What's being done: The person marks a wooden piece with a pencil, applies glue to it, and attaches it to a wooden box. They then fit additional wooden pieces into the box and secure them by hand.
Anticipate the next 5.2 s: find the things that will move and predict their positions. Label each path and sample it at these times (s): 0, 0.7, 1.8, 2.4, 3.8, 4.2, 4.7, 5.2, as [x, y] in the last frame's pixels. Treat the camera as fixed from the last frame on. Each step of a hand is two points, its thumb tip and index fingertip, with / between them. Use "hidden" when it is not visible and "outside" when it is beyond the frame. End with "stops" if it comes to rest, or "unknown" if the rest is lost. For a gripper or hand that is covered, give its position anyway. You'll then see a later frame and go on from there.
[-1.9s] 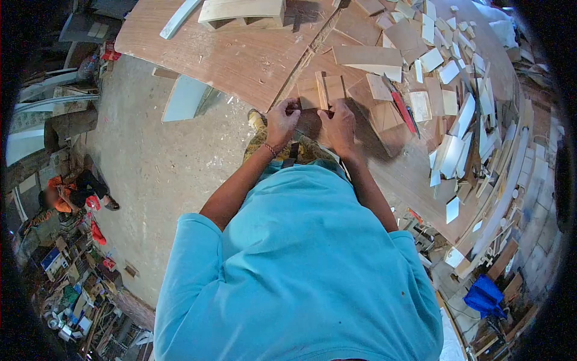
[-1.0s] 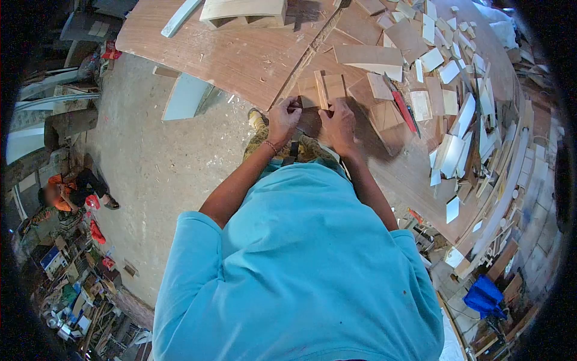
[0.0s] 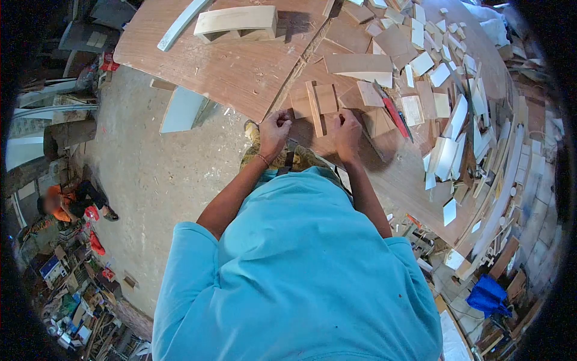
left hand: [289, 121]/[286, 112] [294, 119]/[290, 108] [296, 121]/[303, 112] [298, 123]/[304, 110] [290, 123]/[298, 109] [291, 122]/[297, 109] [301, 115]/[306, 100] [300, 110]/[311, 101]
right hand: [337, 116]/[340, 113] [333, 118]/[337, 111] [311, 124]/[315, 109] [311, 123]/[315, 109] [312, 122]/[316, 109] [312, 121]/[315, 108] [312, 123]/[316, 108] [348, 116]/[349, 112]

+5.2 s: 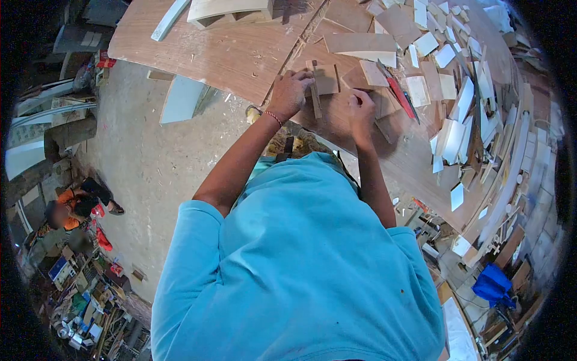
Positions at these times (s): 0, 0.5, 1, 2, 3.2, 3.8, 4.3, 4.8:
dark pencil with blue end: [413, 110] [413, 110] [413, 110] [415, 111] [336, 102] [326, 102] [332, 104] [338, 85]
left hand: [301, 91]/[312, 81] [298, 77]/[308, 70] [314, 119]/[322, 112] [391, 120]/[396, 110] [311, 89]/[310, 70] [313, 95]/[313, 71] stops
right hand: [352, 96]/[352, 92] [345, 105]/[347, 99] [343, 121]/[347, 115] [420, 119]/[421, 111] [330, 104]/[334, 107] [322, 101]/[327, 92] [324, 100]/[327, 98] [327, 80]/[335, 85]

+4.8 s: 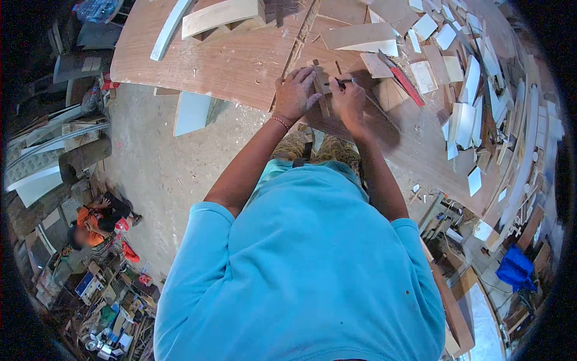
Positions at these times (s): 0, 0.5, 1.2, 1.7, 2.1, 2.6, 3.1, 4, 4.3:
flat rectangular plywood piece: [320, 79] [320, 79] [320, 79] [320, 79] [320, 79] [320, 79] [320, 80] [316, 81] [319, 59]
dark pencil with blue end: [342, 82] [334, 75] [330, 66] [333, 78] [342, 84] [338, 87] [334, 118] [346, 87] [369, 69]
left hand: [320, 96]/[314, 73] [318, 95]/[314, 73] [313, 95]/[315, 71] [316, 95]/[315, 72] [319, 96]/[315, 72] [317, 96]/[315, 72] [312, 93]/[304, 66] [304, 101]/[281, 70] [301, 80]/[282, 64]
right hand: [330, 79]/[339, 83] [323, 75]/[333, 79] [319, 65]/[329, 72] [323, 77]/[330, 83] [332, 80]/[335, 84] [326, 86]/[330, 86] [328, 111]/[334, 100] [338, 88]/[341, 74] [355, 70]/[356, 57]

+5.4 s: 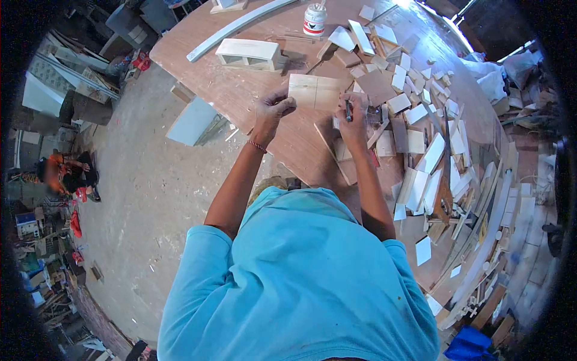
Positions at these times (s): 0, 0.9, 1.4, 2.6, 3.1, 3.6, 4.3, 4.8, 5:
flat rectangular plywood piece: [315, 93] [290, 136] stops
dark pencil with blue end: [348, 109] [355, 128] [379, 137] [305, 143] stops
left hand: [291, 98]/[293, 92] [289, 131]/[285, 125] [336, 145]/[338, 139] [280, 145]/[279, 126] [287, 147]/[285, 126] stops
right hand: [338, 109]/[344, 99] [352, 125]/[357, 119] [374, 135]/[386, 132] [297, 141]/[307, 135] [295, 142]/[306, 135] [294, 141]/[305, 135] [304, 145]/[311, 137] stops

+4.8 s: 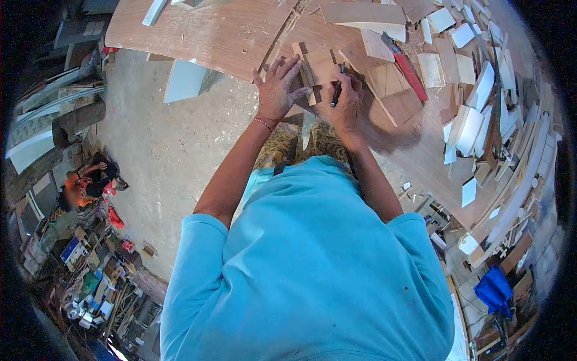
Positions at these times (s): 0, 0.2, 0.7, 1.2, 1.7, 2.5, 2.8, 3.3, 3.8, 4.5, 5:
dark pencil with blue end: [337, 88] [337, 88] [336, 89] [336, 88] [332, 69] [345, 92] [355, 93] [339, 81] [340, 81] [340, 80] [328, 64]
right hand: [331, 84]/[337, 74] [331, 85]/[336, 74] [329, 84]/[336, 74] [329, 84]/[337, 67] [324, 65]/[326, 63] [338, 91]/[338, 83] [348, 88]/[346, 80] [330, 84]/[334, 66] [331, 83]/[333, 65] [330, 82]/[333, 65] [320, 60]/[321, 56]

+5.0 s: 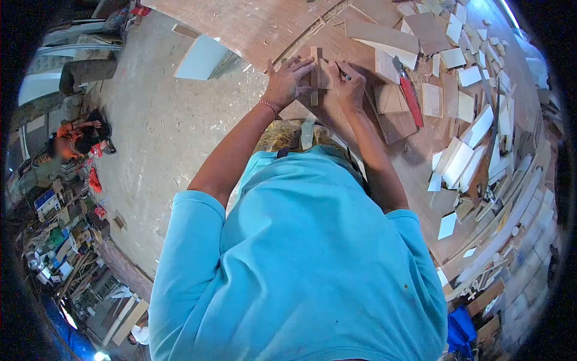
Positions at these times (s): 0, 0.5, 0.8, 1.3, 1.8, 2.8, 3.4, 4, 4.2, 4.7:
dark pencil with blue end: [338, 70] [339, 71] [338, 71] [337, 72] [338, 72] [337, 73] [330, 76] [337, 89] [331, 74] [333, 100]
right hand: [332, 65]/[334, 62] [334, 64]/[335, 62] [333, 66]/[333, 63] [331, 67]/[332, 62] [332, 67]/[332, 63] [331, 68]/[332, 63] [324, 69]/[325, 65] [329, 85]/[330, 82] [324, 70]/[326, 65] [324, 96]/[328, 96]

